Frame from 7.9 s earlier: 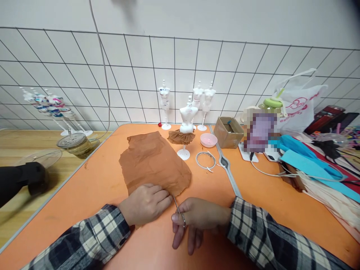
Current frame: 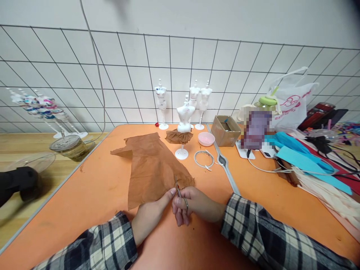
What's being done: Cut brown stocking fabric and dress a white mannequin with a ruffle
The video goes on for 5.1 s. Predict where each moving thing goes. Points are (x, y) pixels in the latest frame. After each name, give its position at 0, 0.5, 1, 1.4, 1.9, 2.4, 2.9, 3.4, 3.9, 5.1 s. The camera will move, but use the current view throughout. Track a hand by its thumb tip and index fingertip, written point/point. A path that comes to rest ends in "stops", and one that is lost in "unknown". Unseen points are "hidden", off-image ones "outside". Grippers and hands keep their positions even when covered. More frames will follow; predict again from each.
brown stocking fabric: (153, 171) (153, 171) (153, 172) (152, 169) (152, 170) (152, 174) (152, 175) (150, 175) (156, 173) (161, 179)
small metal scissors: (182, 196) (182, 194) (183, 195) (177, 201) (175, 203) (175, 204) (175, 207) (175, 207) stops
left hand: (172, 190)/(172, 199) (172, 191)/(171, 201) (146, 185)/(155, 187) (165, 199)/(162, 202) (166, 184)/(174, 184) (170, 192)/(172, 203) (168, 193)/(173, 205) (168, 193)/(174, 201) (168, 195)/(171, 202) (163, 188)/(170, 191)
right hand: (174, 200)/(176, 214) (174, 198)/(176, 213) (175, 209)/(184, 214) (170, 215)/(176, 220) (166, 219)/(174, 225) (165, 220)/(173, 225) (168, 221)/(175, 228) (166, 222)/(174, 228) (166, 223)/(174, 229) (165, 227)/(172, 232)

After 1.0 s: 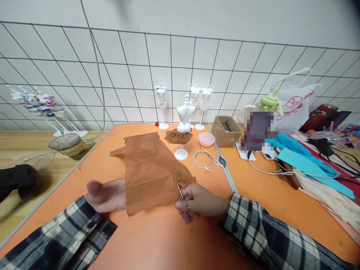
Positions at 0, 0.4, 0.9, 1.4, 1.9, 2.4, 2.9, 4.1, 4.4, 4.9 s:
brown stocking fabric: (152, 172) (151, 169) (151, 170) (151, 174) (151, 175) (150, 175) (155, 173) (161, 180) (153, 173) (154, 175)
small metal scissors: (182, 196) (176, 202) (174, 204) (174, 205) (174, 208) stops
left hand: (145, 185)/(154, 187) (163, 200)/(160, 203) (165, 184)/(173, 185) (168, 193)/(171, 204) (166, 194)/(172, 206) (167, 194)/(173, 202) (167, 195)/(170, 203) (162, 189)/(169, 191) (165, 188)/(167, 186) (165, 190)/(167, 184)
right hand: (174, 210)/(183, 216) (168, 216)/(174, 221) (164, 220)/(173, 227) (164, 221)/(171, 226) (166, 222)/(173, 229) (165, 223)/(172, 230) (165, 224)/(172, 230) (163, 228)/(170, 234) (164, 222)/(171, 229) (164, 222)/(170, 227)

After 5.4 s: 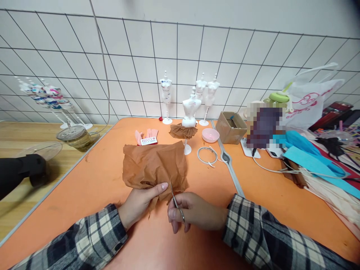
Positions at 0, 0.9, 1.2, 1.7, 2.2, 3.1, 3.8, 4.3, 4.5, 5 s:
brown stocking fabric: (156, 167) (156, 167) (155, 167) (155, 166) (156, 168) (160, 170) (159, 166) (166, 170) stops
left hand: (166, 182)/(170, 175) (168, 182)/(170, 177) (167, 182)/(170, 178) (168, 181)/(170, 178) (169, 182)/(170, 178) (170, 186)/(173, 184) (172, 190)/(173, 193) (168, 180)/(169, 178) (168, 180)/(171, 181) (170, 181)/(173, 182)
right hand: (166, 217)/(171, 220) (165, 212)/(171, 218) (165, 212)/(171, 219) (164, 214)/(171, 220) (164, 213)/(173, 221) (166, 213)/(170, 216) (166, 214)/(171, 217) (165, 214)/(173, 219) (165, 209)/(170, 214) (164, 210)/(170, 215)

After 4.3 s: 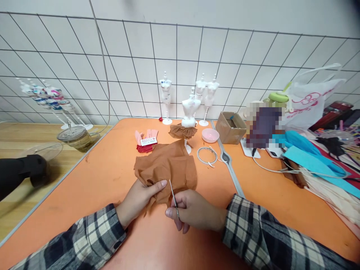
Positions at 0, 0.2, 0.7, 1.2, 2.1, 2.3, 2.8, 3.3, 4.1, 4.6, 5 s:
left hand: (168, 180)/(169, 178) (168, 180)/(171, 180) (170, 181)/(173, 182) (169, 181)/(172, 180) (171, 185)/(173, 178) (171, 186)/(174, 183) (172, 189)/(173, 194) (172, 192)/(172, 189) (171, 196)/(174, 200) (173, 181)/(175, 185) (171, 180)/(171, 188)
right hand: (165, 213)/(173, 219) (165, 208)/(170, 214) (164, 210)/(170, 215) (164, 211)/(169, 216) (164, 212)/(170, 215) (163, 212)/(170, 216) (165, 210)/(171, 216) (167, 209)/(167, 214) stops

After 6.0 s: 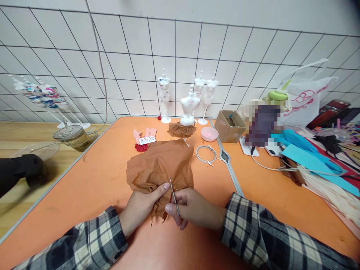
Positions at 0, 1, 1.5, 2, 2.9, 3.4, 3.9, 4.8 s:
left hand: (169, 182)/(169, 184) (169, 184)/(168, 185) (170, 186)/(169, 188) (170, 186)/(169, 188) (172, 187)/(170, 195) (171, 190)/(170, 189) (170, 193)/(169, 193) (172, 196)/(171, 208)
right hand: (163, 209)/(171, 217) (164, 210)/(167, 216) (164, 210)/(167, 216) (164, 209)/(169, 216) (164, 208)/(165, 212) (163, 206)/(164, 212) (163, 209)/(163, 211) (165, 208)/(165, 209)

